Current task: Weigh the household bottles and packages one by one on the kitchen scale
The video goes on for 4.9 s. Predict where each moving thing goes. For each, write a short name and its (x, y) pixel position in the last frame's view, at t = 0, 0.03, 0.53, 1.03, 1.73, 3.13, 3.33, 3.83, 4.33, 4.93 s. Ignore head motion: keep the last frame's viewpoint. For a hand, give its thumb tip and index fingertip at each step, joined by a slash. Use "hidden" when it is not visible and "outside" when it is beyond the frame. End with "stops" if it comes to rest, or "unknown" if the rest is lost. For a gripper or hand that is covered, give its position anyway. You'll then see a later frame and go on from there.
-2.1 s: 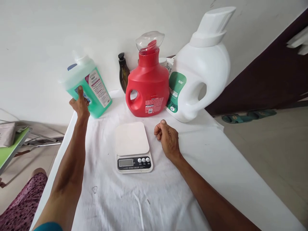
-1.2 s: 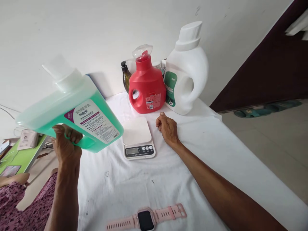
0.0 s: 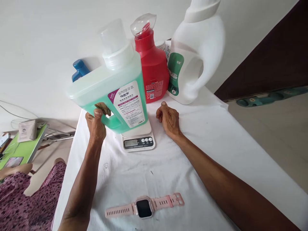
translucent jug of green liquid: (115, 92) (115, 92) (117, 89) (117, 89) (116, 92) (194, 84) (192, 84) (203, 81) stops
blue plastic bottle: (80, 71) (80, 71) (80, 71) (80, 71) (80, 71) (80, 71) (80, 71) (80, 71) (86, 81) (89, 95)
left hand: (97, 108)/(102, 117) (96, 110)/(102, 116) (100, 115)/(102, 128) (106, 115)/(104, 127) (77, 111)/(98, 111) (183, 71)/(160, 93) (179, 73)/(159, 95) (102, 81)/(95, 83) (89, 76)/(79, 76) (90, 94)/(81, 95)
right hand: (166, 99)/(158, 118) (166, 100)/(158, 118) (165, 100)/(158, 118) (163, 100)/(158, 119) (145, 141)/(154, 155) (133, 169)/(146, 168) (134, 168)/(147, 167) (134, 164)/(147, 166) stops

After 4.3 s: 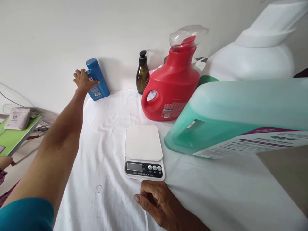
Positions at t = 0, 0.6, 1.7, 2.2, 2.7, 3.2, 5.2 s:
blue plastic bottle: (96, 81) (97, 99) (147, 122) (148, 116) (148, 116) (148, 116) (302, 194)
left hand: (100, 75)/(89, 73) (97, 97)/(87, 95) (153, 133)/(136, 117) (110, 120)/(118, 133) (122, 127)/(121, 136) (123, 125)/(120, 137) (288, 216)/(227, 169)
right hand: (135, 196)/(151, 206) (136, 197)/(152, 206) (135, 201)/(151, 208) (134, 204)/(150, 210) (134, 199)/(151, 207) (135, 198)/(151, 207) (137, 198)/(143, 203)

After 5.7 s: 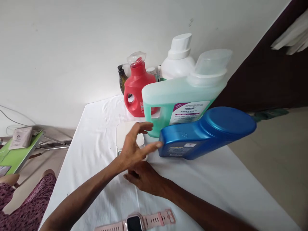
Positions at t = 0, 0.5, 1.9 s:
red detergent jug with clear cap: (137, 90) (137, 90) (108, 98)
left hand: (161, 141)/(153, 126) (119, 101)/(119, 104) (94, 105)/(88, 120)

